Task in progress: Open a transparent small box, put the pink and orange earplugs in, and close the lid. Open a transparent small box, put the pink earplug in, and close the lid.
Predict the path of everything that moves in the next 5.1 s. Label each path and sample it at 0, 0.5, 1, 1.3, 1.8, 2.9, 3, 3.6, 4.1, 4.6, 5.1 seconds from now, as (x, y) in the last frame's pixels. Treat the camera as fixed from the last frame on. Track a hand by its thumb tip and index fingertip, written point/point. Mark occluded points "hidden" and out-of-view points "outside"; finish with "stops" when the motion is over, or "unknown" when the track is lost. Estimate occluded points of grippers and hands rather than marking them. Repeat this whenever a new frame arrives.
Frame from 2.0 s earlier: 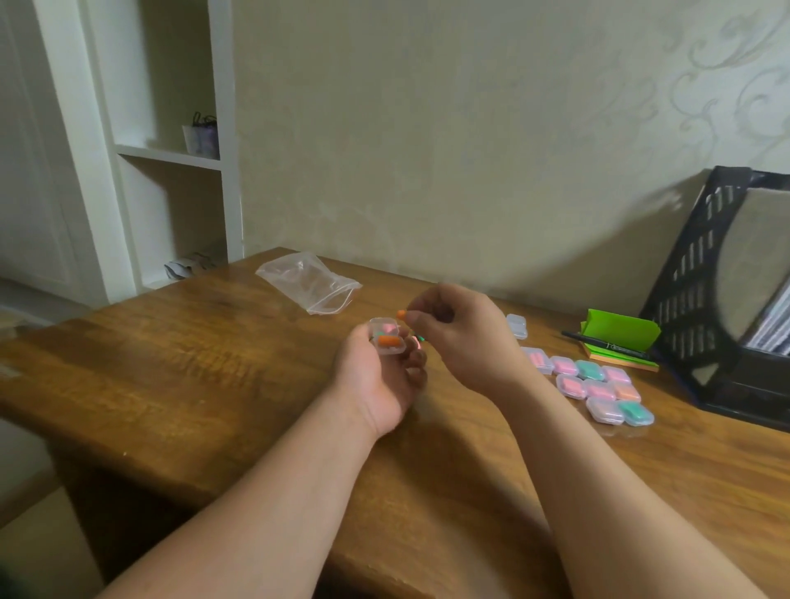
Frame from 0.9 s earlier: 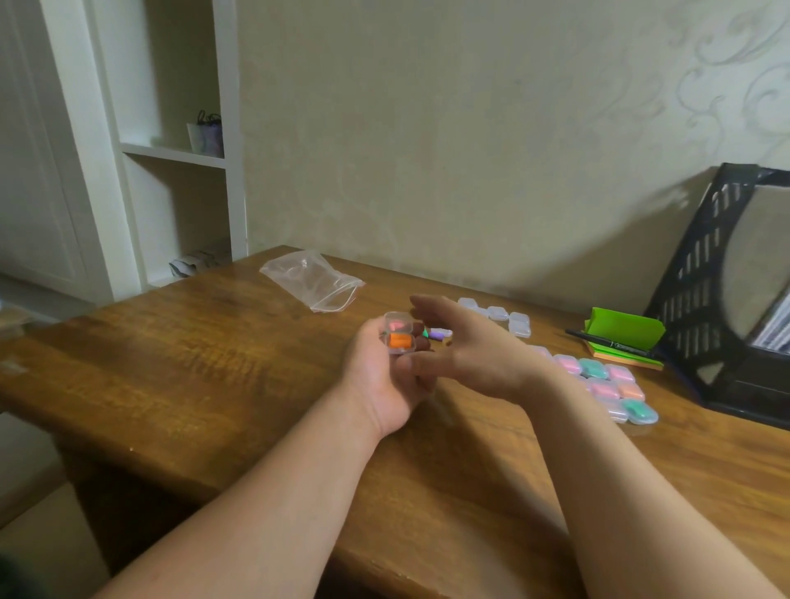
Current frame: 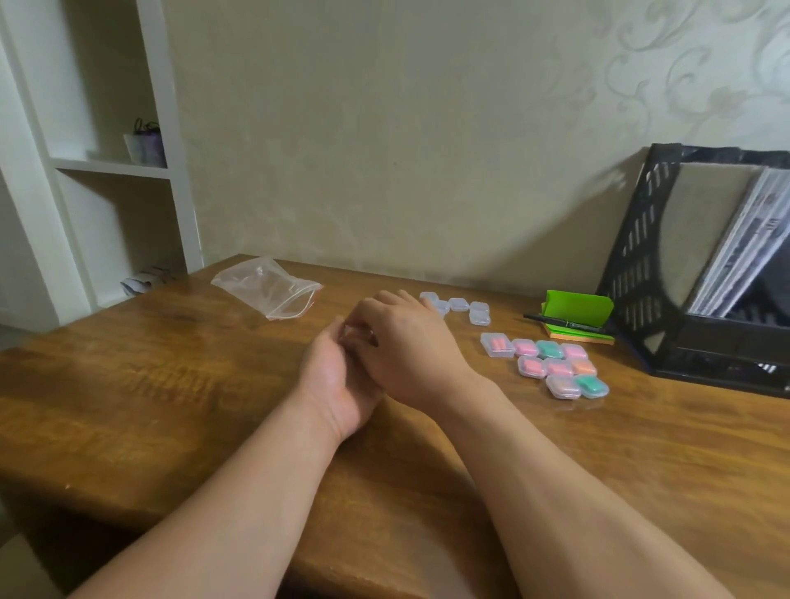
small transparent box: hidden hidden hidden (496, 337) (529, 373) (540, 386) stops
small transparent box: (479, 319) (479, 319) (479, 319) (479, 319) (479, 319) (475, 316) (472, 313) (450, 326) (424, 341) (425, 346) (428, 348)
left hand: (345, 323)/(386, 322) (347, 320)/(390, 319) (373, 322)/(406, 330) (407, 322)/(416, 334) (416, 342)/(426, 350) (370, 310)/(392, 332) (369, 311)/(391, 333) (392, 329)/(400, 339) (426, 340)/(424, 344) (431, 351)/(424, 346) (425, 345)/(420, 347)
right hand: (352, 331)/(352, 327) (362, 328)/(362, 324) (374, 335)/(375, 322) (473, 340)/(468, 330) (519, 378)/(509, 361) (482, 319)/(483, 308) (473, 322)/(481, 330) (409, 351)/(404, 343) (431, 327)/(416, 344) (427, 327)/(421, 342) (428, 329)/(424, 345)

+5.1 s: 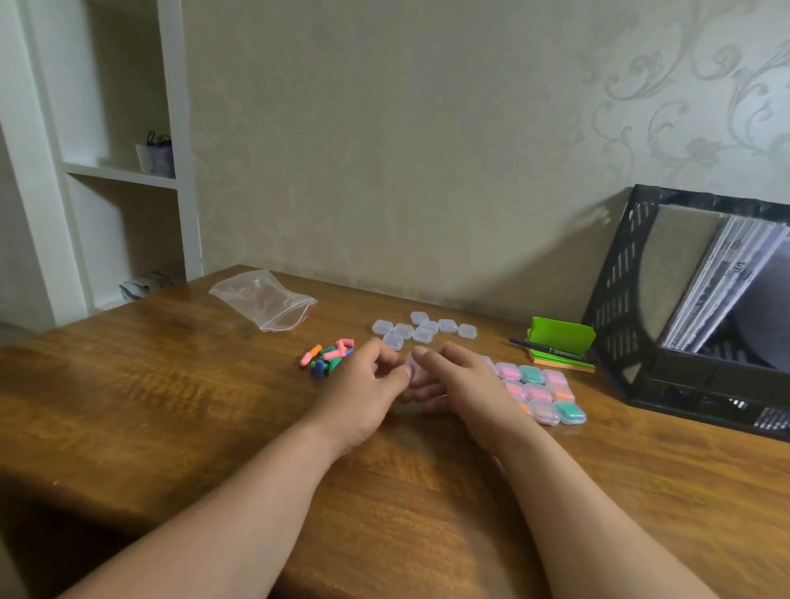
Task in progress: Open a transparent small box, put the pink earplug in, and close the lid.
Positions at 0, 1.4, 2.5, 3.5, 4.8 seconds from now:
small transparent box: (413, 367) (405, 375) (291, 325) (275, 333) (350, 350)
pink earplug: hidden (350, 357) (357, 337) (267, 340) (345, 358)
left hand: (411, 365)/(406, 366) (399, 341)/(426, 372) (289, 318)/(313, 325) (275, 326)/(299, 323) (358, 347)/(376, 345)
right hand: (414, 349)/(409, 364) (423, 343)/(406, 353) (368, 334)/(372, 340) (373, 321)/(357, 311) (386, 324)/(389, 324)

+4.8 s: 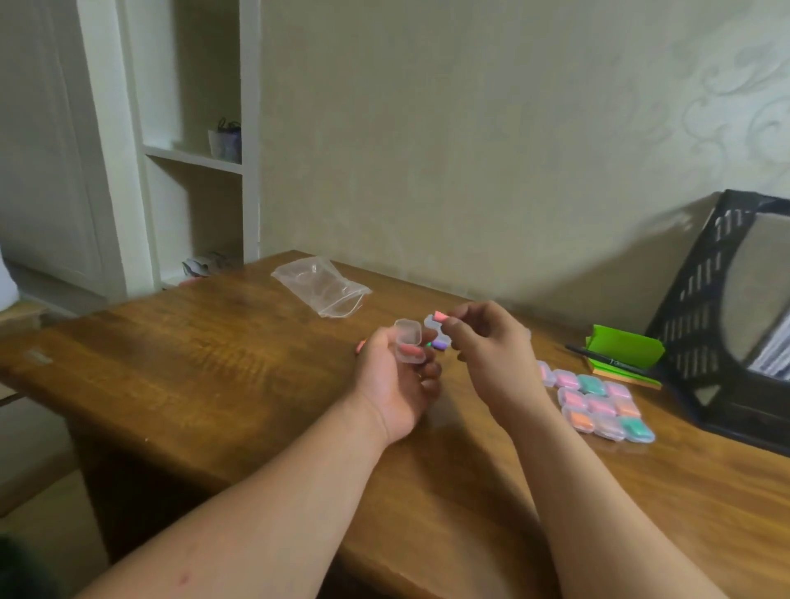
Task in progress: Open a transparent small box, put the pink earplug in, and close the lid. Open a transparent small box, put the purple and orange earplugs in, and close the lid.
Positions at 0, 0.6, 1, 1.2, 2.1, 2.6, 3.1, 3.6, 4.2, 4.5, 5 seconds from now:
small transparent box: (409, 342) (405, 346) (404, 345) (406, 345) (415, 351) (467, 367) (525, 384) (589, 403) (649, 453) stops
pink earplug: (441, 316) (404, 351) (402, 355) (407, 354) hidden hidden hidden hidden hidden hidden hidden
left hand: (417, 340)/(435, 340) (408, 351)/(413, 352) (404, 353)/(412, 353) (403, 348)/(421, 348) (410, 340)/(446, 344) (408, 336)/(443, 344) (408, 335)/(445, 344) (491, 375)/(497, 391) (495, 380)/(502, 394) (493, 379)/(500, 393) (450, 347)/(459, 363)
right hand: (449, 320)/(452, 320) (404, 351)/(423, 360) (403, 353)/(417, 361) (427, 338)/(424, 338) (424, 344)/(419, 337) (420, 348)/(419, 343) (420, 347)/(417, 339) (575, 398)/(593, 402) (637, 445)/(655, 447) (634, 441)/(654, 439) (479, 394)/(477, 377)

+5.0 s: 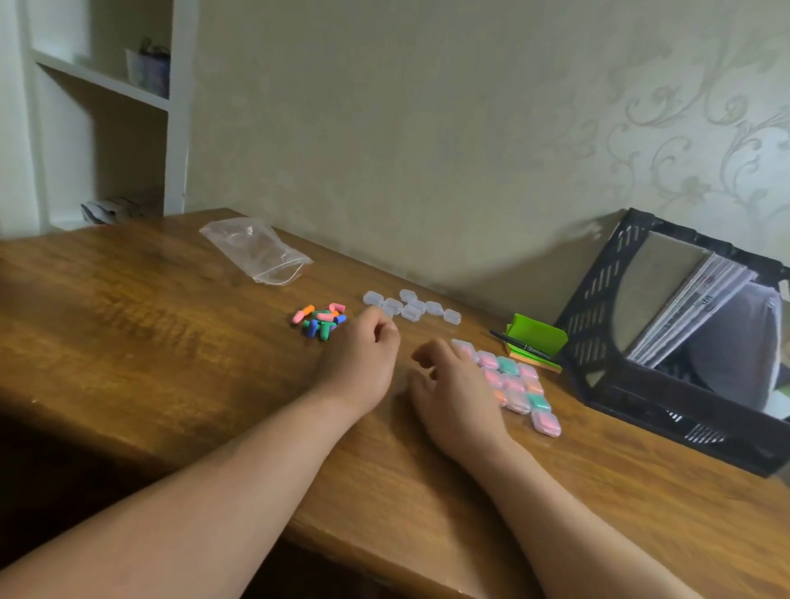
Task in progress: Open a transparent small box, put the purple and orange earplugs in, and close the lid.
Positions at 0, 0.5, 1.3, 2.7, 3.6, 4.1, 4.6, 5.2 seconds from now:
small transparent box: (385, 311) (384, 313) (386, 327) (374, 332) (269, 304) (271, 308) (281, 307) (319, 317)
purple earplug: (333, 332) (333, 332) (333, 332) (333, 332) (333, 332) (333, 332) (333, 335) (334, 297)
left hand: (389, 322)/(397, 339) (366, 323)/(377, 325) (390, 322)/(382, 316) (358, 328)/(372, 316) (274, 289)/(298, 293) (274, 297)/(296, 301) (284, 296)/(307, 304) (324, 306)/(354, 305)
right hand: (412, 368)/(411, 353) (378, 328)/(386, 306) (394, 314)/(383, 322) (401, 321)/(387, 321) (400, 316)/(392, 320) (341, 326)/(344, 311) (335, 334)/(343, 331) (342, 300)/(349, 305)

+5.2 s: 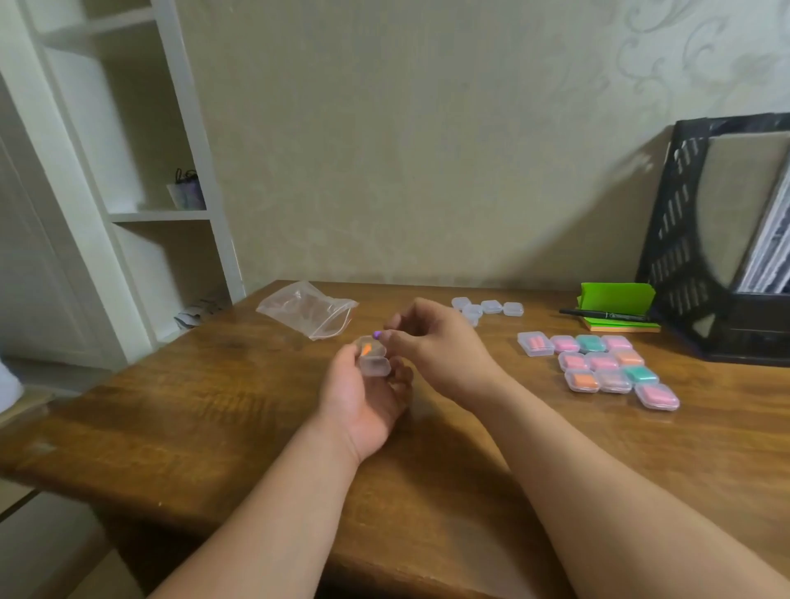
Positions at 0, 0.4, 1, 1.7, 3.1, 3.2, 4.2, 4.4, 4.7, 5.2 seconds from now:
small transparent box: (372, 357) (371, 357) (359, 361) (364, 361) (368, 359) (368, 356) (376, 357) (377, 354) (390, 350) (443, 357)
purple earplug: (378, 335) (370, 365) (359, 366) (365, 365) (368, 370) (370, 368) hidden hidden hidden hidden
purple earplug: (443, 341) (443, 341) (443, 341) (447, 337) (362, 365) (368, 363) hidden hidden hidden hidden
left hand: (373, 344)/(401, 334) (368, 346)/(409, 341) (363, 357)/(391, 350) (360, 355)/(393, 349) (365, 351)/(400, 344) (366, 347)/(400, 341) (360, 347)/(404, 343) (360, 344)/(404, 342) (377, 348)/(405, 352) (424, 342)/(426, 330)
right hand: (385, 335)/(394, 337) (375, 355)/(384, 359) (454, 343)/(439, 307) (452, 339)/(451, 331) (371, 358)/(380, 320) (366, 381)/(375, 319) (373, 358)/(370, 350) (374, 355)/(373, 350) (390, 351)/(389, 345) (431, 359)/(418, 344)

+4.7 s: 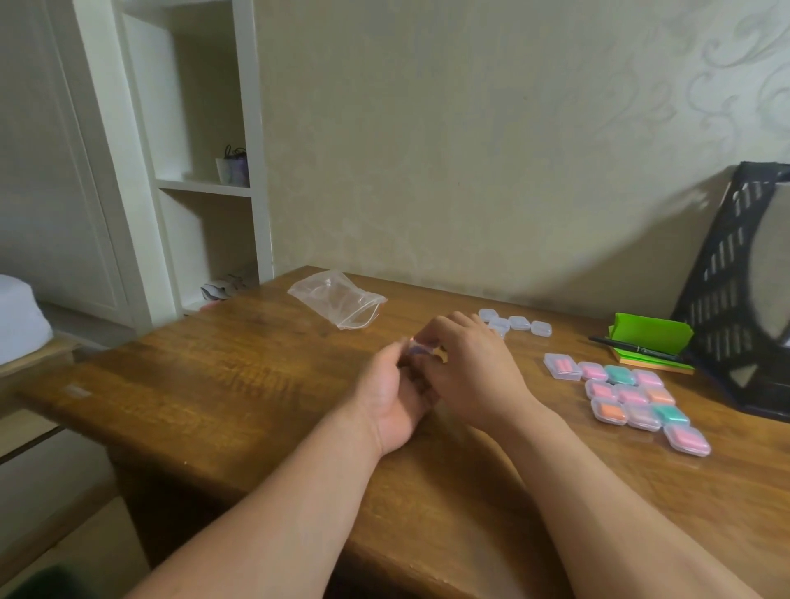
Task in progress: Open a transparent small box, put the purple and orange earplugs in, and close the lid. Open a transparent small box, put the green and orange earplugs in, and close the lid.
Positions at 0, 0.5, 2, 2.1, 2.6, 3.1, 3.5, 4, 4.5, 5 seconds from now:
small transparent box: (420, 350) (472, 365) (642, 435) stops
small transparent box: (496, 332) (496, 332) (496, 332) (496, 332) (489, 332) (487, 344) (484, 357) (449, 354) (458, 353) (460, 366)
left hand: (407, 346)/(434, 355) (457, 347)/(457, 336) (431, 334)/(438, 372) (434, 334)/(435, 377) (440, 338)/(443, 372) (449, 358)/(444, 392) (467, 370)/(460, 344) (457, 345)/(450, 338) (460, 349)/(456, 334) (465, 373)/(457, 358)
right hand: (420, 351)/(419, 345) (460, 365)/(448, 349) (603, 276)/(587, 288) (544, 291)/(533, 299) (497, 348)/(494, 314) (482, 352)/(486, 347) (478, 342)/(473, 337) (456, 359)/(449, 344) (460, 351)/(456, 351) (464, 360)/(460, 361)

